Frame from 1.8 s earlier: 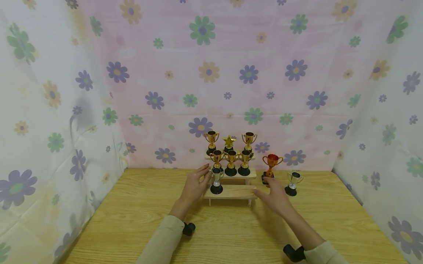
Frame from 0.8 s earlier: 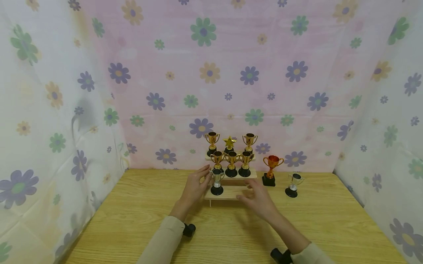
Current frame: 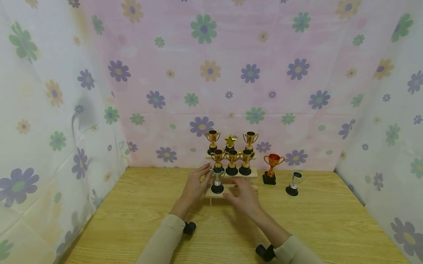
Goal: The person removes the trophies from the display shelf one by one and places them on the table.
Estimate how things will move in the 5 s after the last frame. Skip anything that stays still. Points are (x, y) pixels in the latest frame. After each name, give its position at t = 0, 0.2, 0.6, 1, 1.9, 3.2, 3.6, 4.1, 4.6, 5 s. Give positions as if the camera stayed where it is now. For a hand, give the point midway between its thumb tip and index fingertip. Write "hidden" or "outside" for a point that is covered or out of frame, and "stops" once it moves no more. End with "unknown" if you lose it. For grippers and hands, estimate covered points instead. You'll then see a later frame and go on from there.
small silver trophy cup: (217, 180) (217, 180) (217, 180) (217, 180) (218, 179) (228, 179) (232, 179) (237, 179) (246, 178) (254, 177)
right hand: (222, 187) (218, 187) (214, 188) (212, 187) (211, 185) (220, 185) (224, 185) (230, 185) (239, 185) (246, 184)

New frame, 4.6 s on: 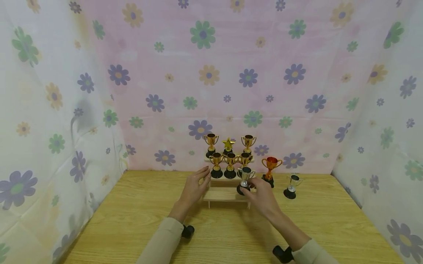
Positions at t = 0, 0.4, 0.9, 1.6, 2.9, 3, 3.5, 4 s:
small silver trophy cup: (245, 180) (252, 180) (256, 181) (261, 179) (260, 184) stops
right hand: (237, 187) (244, 186) (250, 187) (254, 186) (255, 189) (254, 189) (258, 190) (262, 191)

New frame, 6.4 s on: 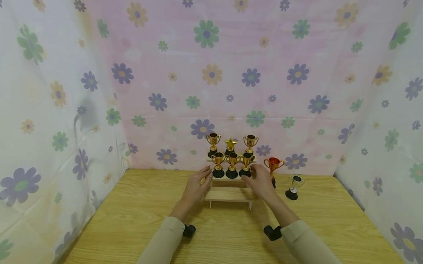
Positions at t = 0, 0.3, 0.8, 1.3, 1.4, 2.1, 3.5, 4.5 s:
small gold trophy cup: (247, 165) (247, 165) (247, 165) (246, 165) (247, 165) (249, 166) (259, 171) (278, 180)
right hand: (242, 171) (240, 170) (239, 170) (239, 170) (240, 170) (241, 171) (252, 177) (271, 186)

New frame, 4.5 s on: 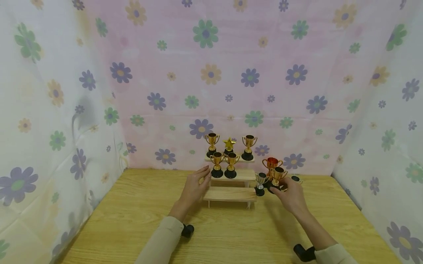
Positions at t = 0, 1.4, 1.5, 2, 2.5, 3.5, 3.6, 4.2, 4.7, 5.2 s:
small gold trophy cup: (276, 180) (278, 187) stops
right hand: (269, 186) (273, 193) (272, 193) (271, 194) (271, 196) (276, 199) (276, 199) (271, 196) (258, 186) (241, 179)

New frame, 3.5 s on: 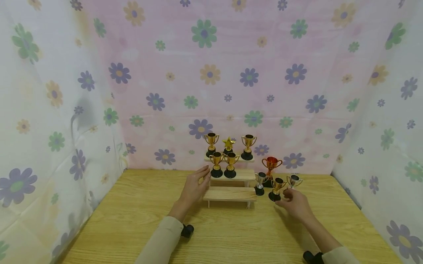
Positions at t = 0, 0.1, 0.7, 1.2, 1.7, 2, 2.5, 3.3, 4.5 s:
right hand: (275, 198) (276, 199) (271, 195) (258, 186) (241, 178) (234, 176) (229, 174) (226, 171) (224, 171)

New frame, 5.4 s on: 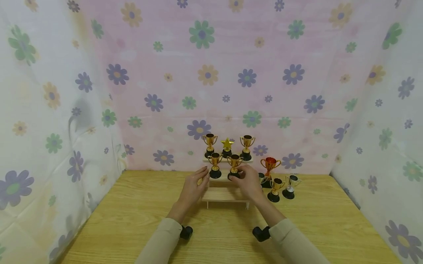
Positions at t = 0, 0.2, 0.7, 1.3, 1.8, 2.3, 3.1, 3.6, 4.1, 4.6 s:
small gold trophy cup: (235, 167) (236, 168) (239, 170) (242, 175) (247, 181) (255, 188) (267, 192) (268, 196) stops
right hand: (227, 173) (230, 175) (233, 178) (236, 183) (240, 189) (247, 195) (259, 198) (261, 202) (261, 205) (261, 206)

